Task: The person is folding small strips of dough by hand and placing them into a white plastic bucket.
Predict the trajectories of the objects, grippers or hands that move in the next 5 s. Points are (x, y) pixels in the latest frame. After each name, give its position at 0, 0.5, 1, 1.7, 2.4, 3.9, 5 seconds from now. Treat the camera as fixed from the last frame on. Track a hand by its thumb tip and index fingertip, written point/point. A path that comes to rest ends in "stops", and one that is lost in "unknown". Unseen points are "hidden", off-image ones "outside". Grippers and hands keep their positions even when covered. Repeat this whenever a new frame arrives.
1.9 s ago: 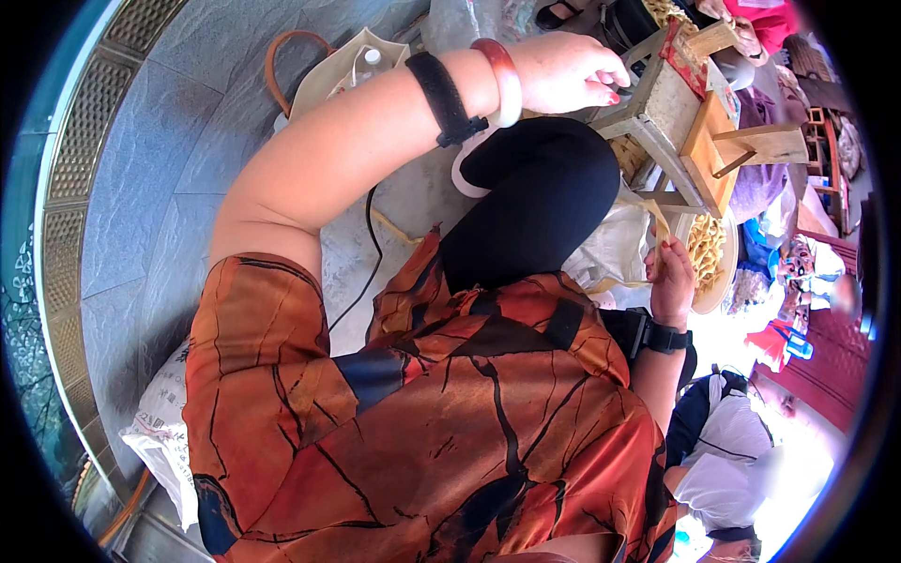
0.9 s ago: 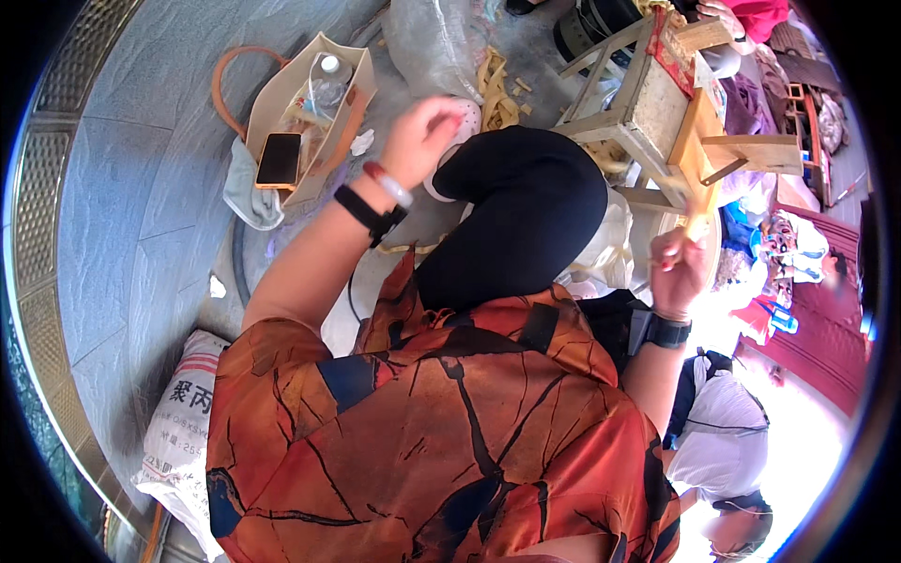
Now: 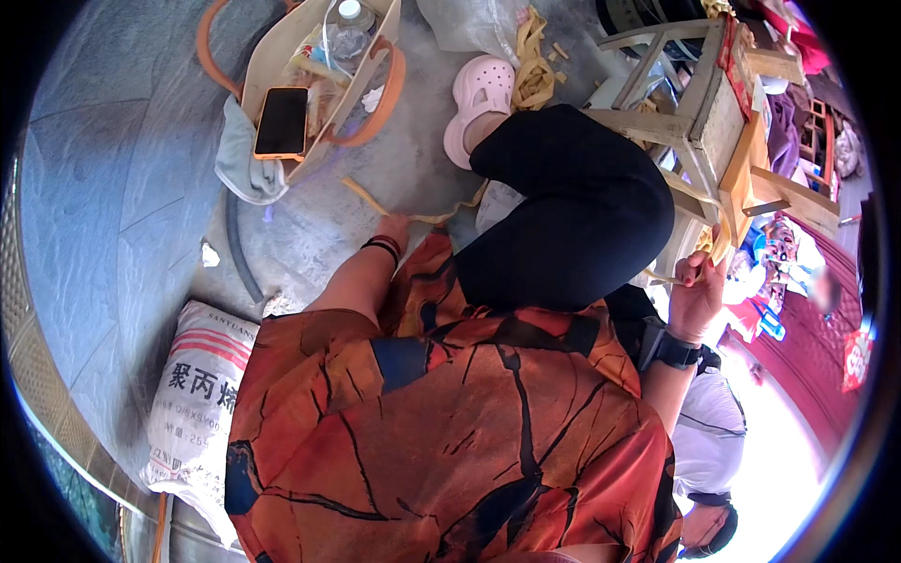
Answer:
long flat yellow dough strip: (417, 218) (464, 210) (800, 419) (779, 517) hidden hidden (818, 373)
narrow yellow dough strip: (719, 242) (720, 229) (676, 342) (658, 344) hidden hidden hidden
left hand: (403, 233)/(402, 225) (435, 191)/(436, 187) (724, 321)/(771, 294) (675, 302)/(691, 277) (671, 287)/(675, 275) (661, 274)/(661, 274) (688, 269)/(688, 260)
right hand: (713, 261)/(714, 225) (717, 258)/(716, 218) (719, 297)/(728, 262) (685, 306)/(694, 292) (678, 299)/(695, 286) (680, 285)/(690, 284) (696, 281)/(705, 281)

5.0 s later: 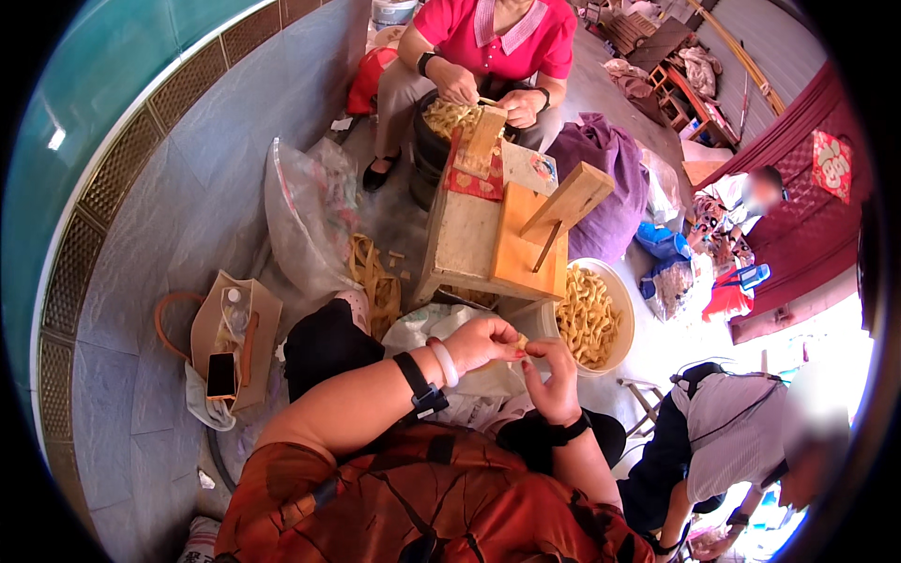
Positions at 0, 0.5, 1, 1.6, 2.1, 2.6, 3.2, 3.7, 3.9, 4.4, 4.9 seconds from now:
long flat yellow dough strip: (520, 342) (512, 346) (506, 356) (540, 260) (536, 336) (525, 363) (532, 377) (529, 367) (522, 369) (506, 374) (515, 374)
left hand: (521, 356)/(520, 348) (519, 325)/(520, 330) (518, 321)/(518, 320) (535, 250)/(526, 258) (531, 327)/(525, 337) (519, 361)/(511, 360) (530, 373)/(524, 376) (528, 361)/(532, 362) (517, 366)/(521, 364) (504, 371)/(500, 367) (516, 364)/(505, 375)
right hand: (533, 359)/(535, 353) (512, 367)/(515, 375) (514, 364)/(524, 363) (566, 276)/(567, 271) (560, 342)/(565, 318) (579, 315)/(579, 296) (570, 344)/(568, 322) (532, 377)/(537, 350) (526, 381)/(528, 358) (513, 377)/(516, 370) (529, 385)/(531, 366)

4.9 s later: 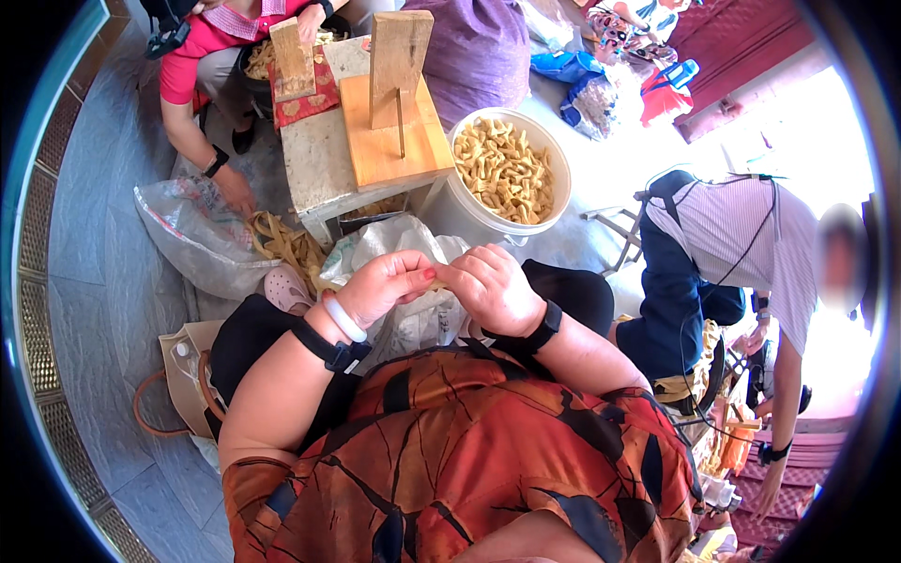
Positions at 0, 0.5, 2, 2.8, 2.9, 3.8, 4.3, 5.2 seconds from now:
long flat yellow dough strip: (436, 281) (445, 211) (452, 239) (439, 237) (432, 244) (411, 173) (431, 243) (445, 263)
left hand: (431, 270)/(428, 286) (435, 223)/(456, 204) (452, 247)/(456, 239) (423, 205)/(430, 203) (426, 204)/(432, 199) (404, 174)/(393, 179) (437, 240)/(436, 242) (437, 252)/(444, 244)
right hand: (458, 286)/(446, 266) (455, 273)/(442, 263) (470, 249)/(466, 247) (456, 239)/(456, 232) (447, 250)/(452, 241) (496, 156)/(492, 140) (447, 245)/(445, 232) (445, 240)/(443, 232)

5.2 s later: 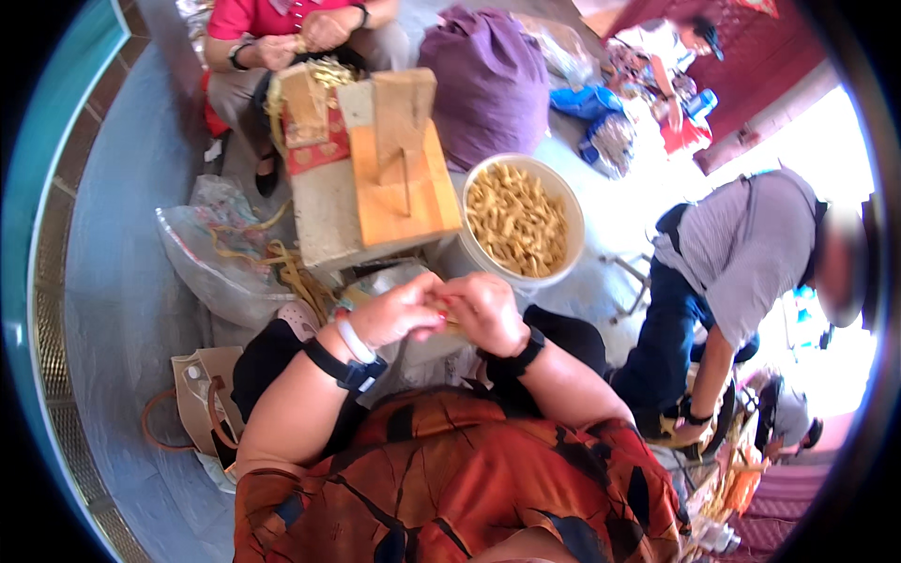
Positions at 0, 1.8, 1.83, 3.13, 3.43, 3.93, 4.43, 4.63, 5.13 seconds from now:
long flat yellow dough strip: (448, 324) (431, 308) (430, 308) (439, 279) (444, 326) (436, 317) (451, 288) (457, 277) (440, 276)
small folded dough knot: hidden hidden hidden (474, 288) (488, 332) (545, 264) hidden hidden hidden
left hand: (441, 312)/(449, 303) (431, 277)/(433, 266) (426, 272)/(428, 262) (445, 276)/(442, 265) (452, 318)/(445, 312) (425, 303)/(434, 287) (442, 307)/(439, 297) (443, 286)/(441, 294) (426, 277)/(445, 260)
right hand: (450, 301)/(447, 294) (444, 321)/(445, 315) (445, 319)/(447, 313) (466, 273)/(457, 251) (465, 310)/(467, 301) (541, 238)/(538, 236) (451, 323)/(440, 308) (475, 278)/(474, 272) (445, 328)/(441, 317)

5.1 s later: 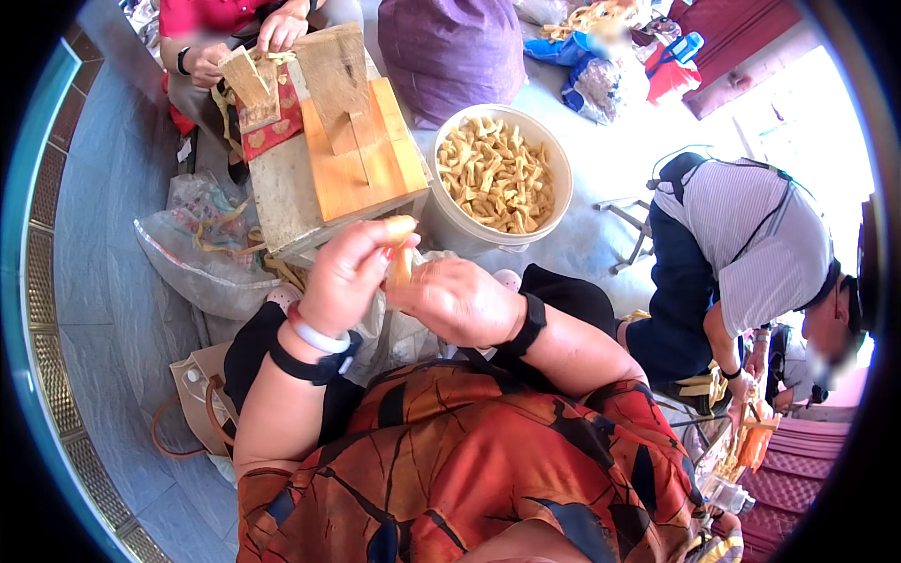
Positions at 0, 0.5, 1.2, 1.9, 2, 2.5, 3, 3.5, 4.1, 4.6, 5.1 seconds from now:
long flat yellow dough strip: (401, 246) (419, 264) (403, 238) (397, 258) (404, 266) (378, 237) (347, 177) (418, 227) (414, 294) (418, 259) (403, 250)
left hand: (386, 249)/(404, 228) (418, 273)/(420, 259) (405, 252)/(409, 237) (372, 222)/(375, 219) (385, 230)/(388, 224) (362, 228)/(364, 238) (333, 174)/(330, 182) (399, 244)/(410, 247) (409, 278)/(419, 276) (412, 268)/(413, 246) (405, 266)/(410, 258)
right hand: (415, 303)/(408, 292) (426, 247)/(425, 244) (428, 255)/(422, 242) (433, 251)/(435, 250) (422, 270)/(425, 258) (423, 230)/(421, 221) (465, 157)/(456, 142) (460, 206)/(454, 201) (419, 268)/(409, 266) (422, 247)/(411, 233) (425, 254)/(420, 249)

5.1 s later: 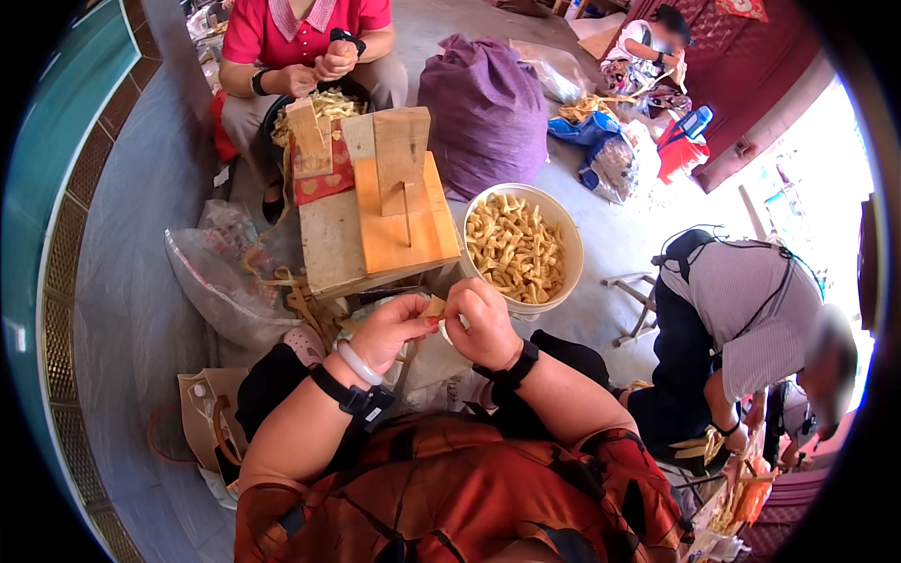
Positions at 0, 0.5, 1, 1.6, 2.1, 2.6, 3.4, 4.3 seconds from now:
long flat yellow dough strip: (434, 307) (427, 303) (423, 302) (420, 296) (391, 232) (439, 287) (444, 332) (432, 299)
left hand: (434, 321)/(438, 314) (422, 311)/(426, 306) (398, 272)/(398, 274) (401, 287)/(401, 300) (382, 224)/(375, 229) (447, 298)/(441, 296) (448, 344)/(442, 348) (418, 313)/(441, 284)
right hand: (452, 312)/(450, 308) (439, 316)/(440, 313) (457, 295)/(453, 319) (450, 297)/(451, 288) (456, 233)/(452, 230) (467, 298)/(467, 282) (469, 328)/(462, 303) (435, 349)/(421, 332)

